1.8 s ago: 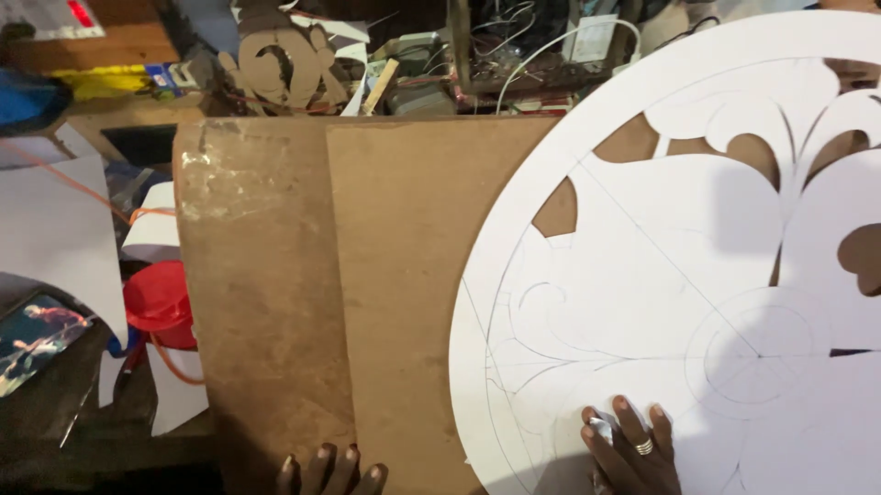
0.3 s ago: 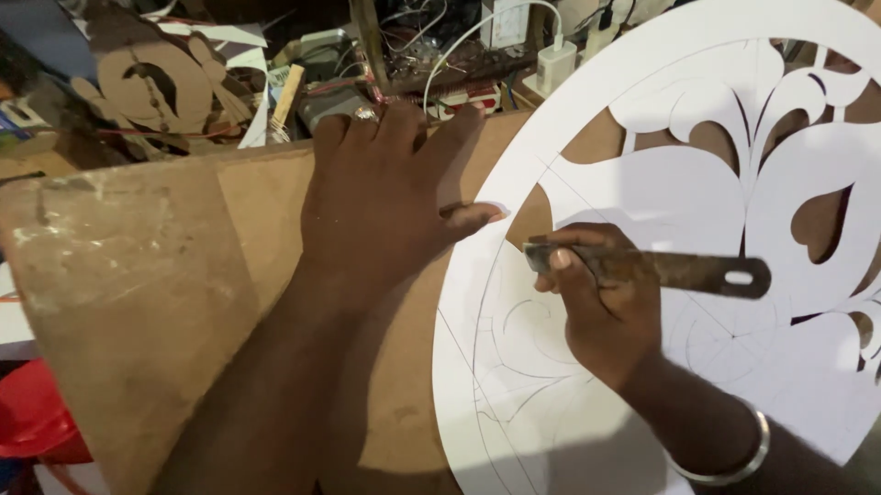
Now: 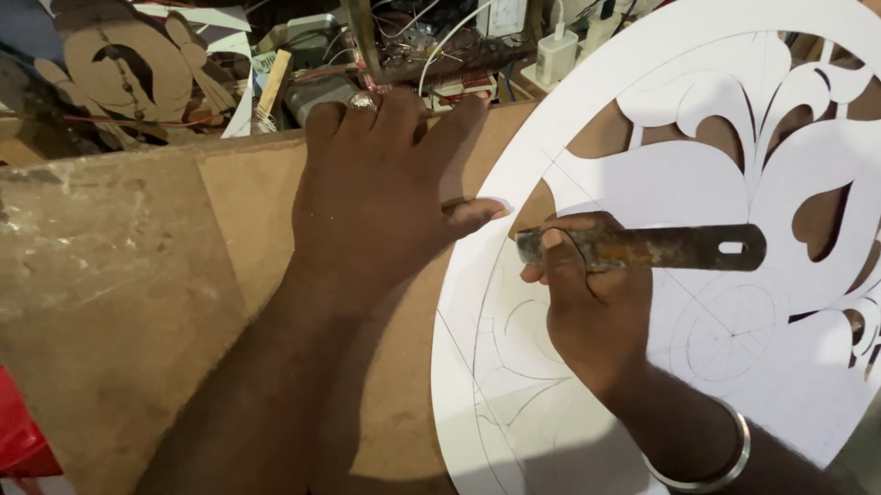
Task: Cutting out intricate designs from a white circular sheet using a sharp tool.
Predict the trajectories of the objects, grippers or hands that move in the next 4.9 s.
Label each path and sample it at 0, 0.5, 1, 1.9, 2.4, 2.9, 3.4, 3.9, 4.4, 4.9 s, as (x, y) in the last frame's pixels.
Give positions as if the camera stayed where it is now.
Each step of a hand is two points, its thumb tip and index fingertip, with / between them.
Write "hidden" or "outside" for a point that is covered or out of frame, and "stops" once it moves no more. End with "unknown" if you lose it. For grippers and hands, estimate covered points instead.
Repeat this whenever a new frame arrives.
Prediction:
flat dark metal cutting blade: (641, 247) (634, 246) (638, 241) (636, 253) (686, 303) (668, 296) (689, 340) (726, 401) (718, 391) (693, 285)
left hand: (496, 220)/(471, 99) (497, 223)/(470, 103) (502, 225)/(470, 110) (500, 221)/(469, 109) (500, 234)/(474, 112) (517, 243)/(470, 112) (522, 249)/(475, 113) (512, 248)/(472, 114) stops
right hand: (553, 233)/(543, 238) (545, 233)/(534, 243) (550, 233)/(532, 250) (545, 248)/(531, 257) (597, 277)/(579, 269) (579, 278)/(565, 277) (601, 307)/(591, 296) (641, 362)/(632, 349) (636, 360)/(626, 344) (604, 267)/(592, 266)

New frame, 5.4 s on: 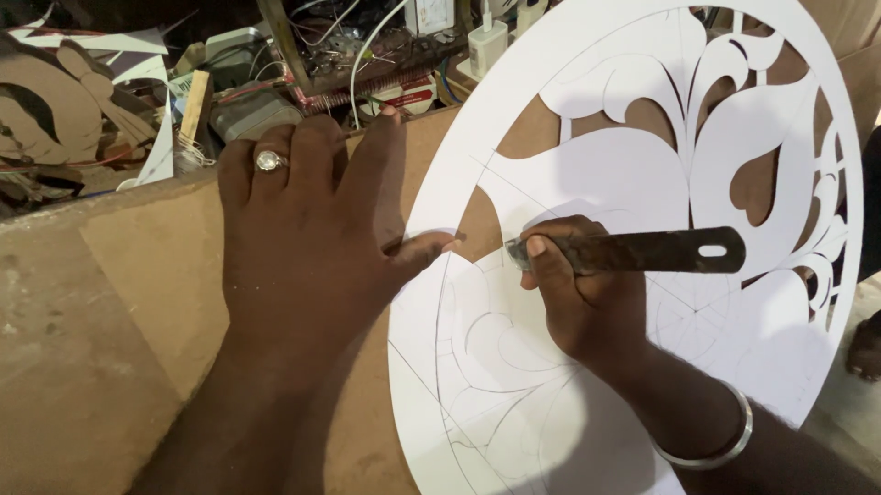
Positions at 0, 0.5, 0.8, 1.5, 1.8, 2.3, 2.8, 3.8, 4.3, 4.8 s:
white circular sheet with cut-out patterns: (661, 289) (661, 289) (661, 289) (661, 289) (661, 289) (661, 289) (661, 289) (612, 178) (454, 104) (446, 113)
flat dark metal cutting blade: (626, 252) (624, 234) (622, 238) (619, 244) (619, 246) (622, 255) (705, 275) hidden hidden (546, 263)
left hand: (447, 253)/(385, 118) (450, 257)/(381, 122) (444, 256)/(379, 125) (442, 252)/(374, 127) (445, 252)/(372, 125) (446, 252)/(372, 122) (441, 248)/(373, 119) (406, 317)/(403, 189) (381, 374)/(390, 230) (386, 351)/(397, 220)
right hand: (536, 243)/(527, 247) (529, 241)/(524, 249) (529, 246)/(523, 253) (528, 251)/(521, 260) (530, 257)/(521, 264) (528, 264)/(522, 273) (619, 265)/(601, 254) unknown

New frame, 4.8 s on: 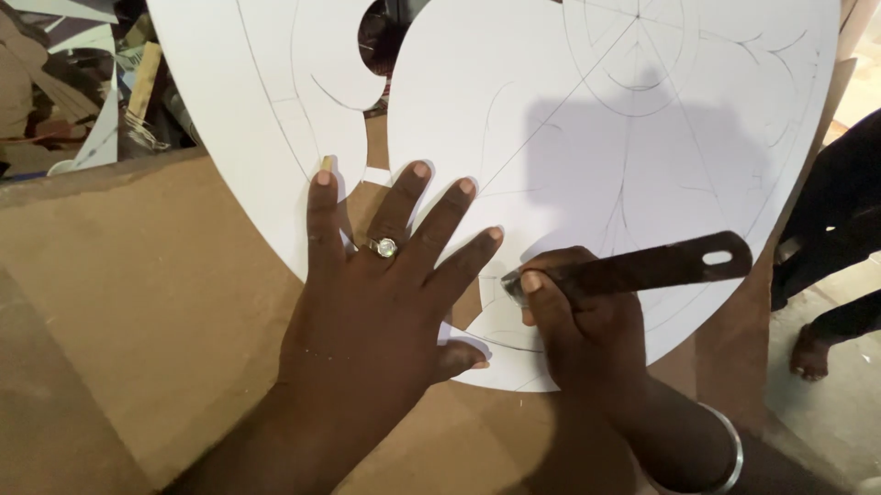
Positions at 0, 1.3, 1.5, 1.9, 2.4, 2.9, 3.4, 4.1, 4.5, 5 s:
white circular sheet with cut-out patterns: (564, 117) (564, 117) (564, 117) (570, 139) (616, 263) (581, 257) stops
flat dark metal cutting blade: (628, 271) (616, 270) (610, 271) (651, 284) (628, 292) (608, 299) (584, 274) (564, 275) (571, 277) (580, 272)
left hand: (482, 367)/(492, 235) (486, 369)/(498, 237) (487, 372)/(494, 237) (477, 380)/(494, 233) (431, 292)/(402, 159) (434, 299)/(411, 179) (431, 295)/(410, 178) stops
right hand: (534, 276)/(529, 277) (519, 290)/(520, 302) (521, 300)/(520, 309) (575, 308)/(608, 263) (604, 382)/(597, 361) (513, 306)/(501, 296) (486, 296)/(477, 285) (477, 304)/(473, 293) (485, 305)/(469, 290) (495, 305)/(483, 292)

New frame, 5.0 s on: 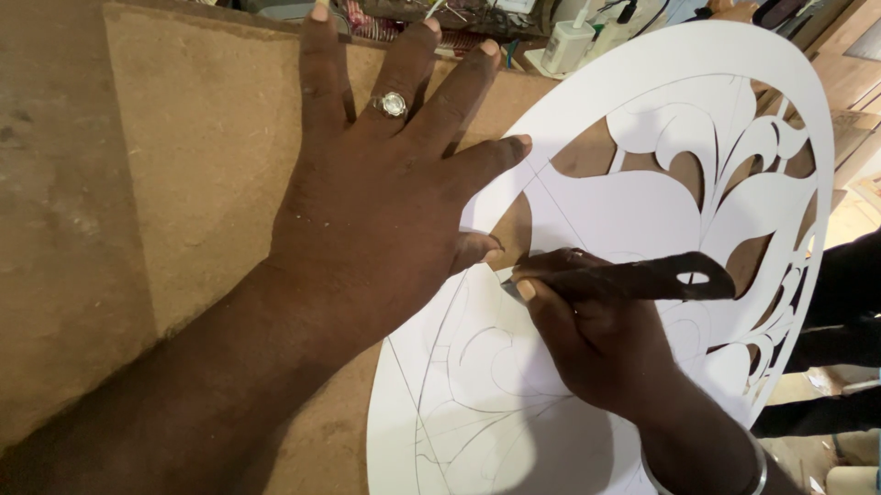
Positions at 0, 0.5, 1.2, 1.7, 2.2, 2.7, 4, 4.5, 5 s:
flat dark metal cutting blade: (619, 279) (669, 289) (658, 284) (637, 272) (655, 269) (667, 284) (685, 323) (668, 357) (807, 356)
left hand: (488, 256)/(508, 137) (491, 257)/(513, 137) (486, 282)/(480, 255) (483, 286)/(484, 240) (485, 285)/(485, 234) (492, 264)/(488, 264) (359, 59)/outside (477, 247)/(500, 116) (479, 243)/(507, 114)
right hand: (532, 289)/(521, 277) (572, 273)/(557, 268) (565, 270)/(548, 264) (552, 266)/(536, 260) (556, 251)/(545, 244) (567, 264)/(555, 248) (600, 291)/(586, 270) (588, 331)/(578, 306) (795, 335)/(759, 320)

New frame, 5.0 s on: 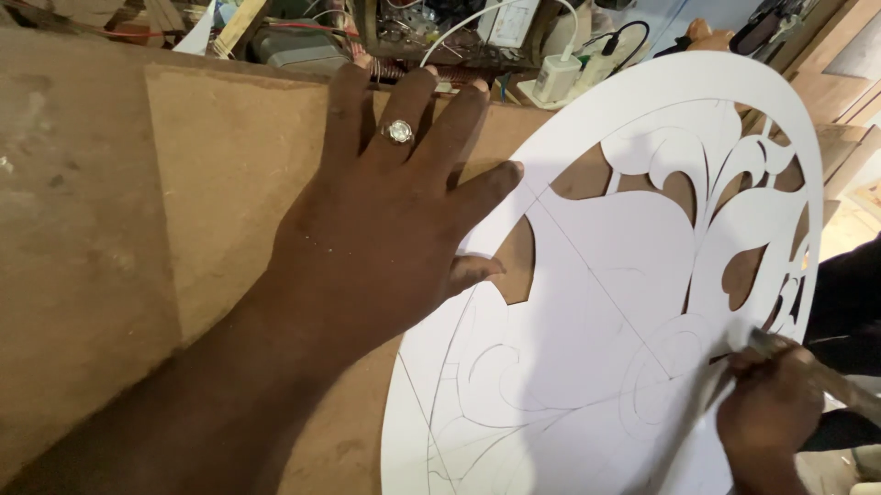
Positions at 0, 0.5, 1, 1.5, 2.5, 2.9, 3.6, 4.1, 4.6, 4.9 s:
white circular sheet with cut-out patterns: (626, 296) (626, 296) (671, 233) (608, 142) (596, 140) (596, 140) (591, 140) (606, 150) (628, 149) (628, 149)
flat dark metal cutting blade: (823, 378) (822, 476) hidden hidden (644, 319) (648, 317) (647, 321) (654, 313) stops
left hand: (486, 277)/(507, 160) (491, 279)/(507, 166) (484, 301)/(519, 205) (492, 281)/(512, 193) (483, 270)/(503, 195) (482, 272)/(506, 196) (482, 275)/(508, 197) (481, 283)/(518, 202) (492, 285)/(521, 201) (497, 285)/(523, 203)
right hand: (809, 357)/(771, 342) (774, 469)/(769, 460) (760, 475)/(751, 464) (751, 415)/(735, 405) (571, 299)/(556, 295) (574, 293)/(559, 294) (572, 297)/(560, 295) (573, 298)/(559, 304) (575, 304)/(557, 306) (573, 306)/(557, 311)

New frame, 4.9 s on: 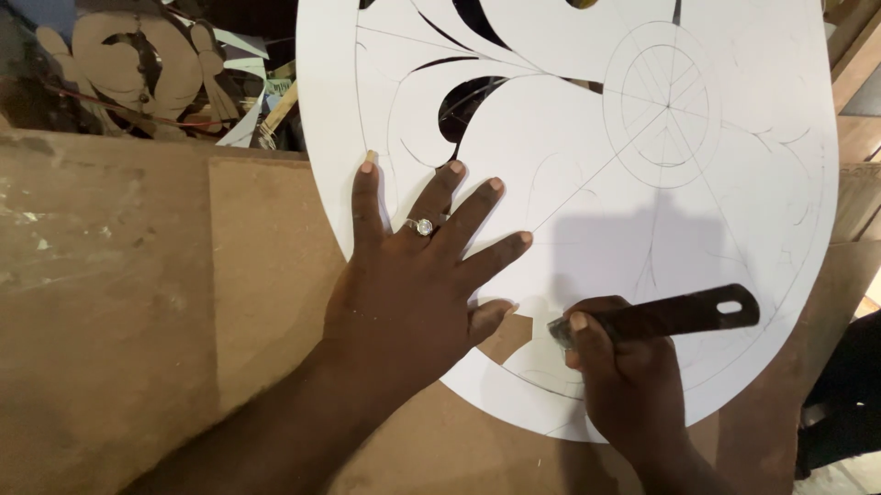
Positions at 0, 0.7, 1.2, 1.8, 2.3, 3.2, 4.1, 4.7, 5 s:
white circular sheet with cut-out patterns: (603, 179) (603, 179) (603, 179) (603, 179) (618, 202) (638, 286) (625, 262) stops
flat dark metal cutting blade: (655, 318) (648, 316) (707, 375) (710, 398) (635, 426) (634, 390) (642, 300) stops
left hand: (506, 306)/(520, 233) (510, 306)/(524, 232) (512, 303)/(521, 232) (510, 300)/(520, 228) (512, 311)/(523, 229) (499, 288)/(515, 218) (497, 295)/(504, 211) (500, 315)/(501, 217) (503, 316)/(501, 216)
right hand: (582, 318)/(569, 325) (579, 323)/(566, 331) (631, 351)/(619, 339) (641, 370)/(628, 349) (629, 389)/(631, 348) (579, 355)/(557, 331) (548, 289)/(542, 290) stops

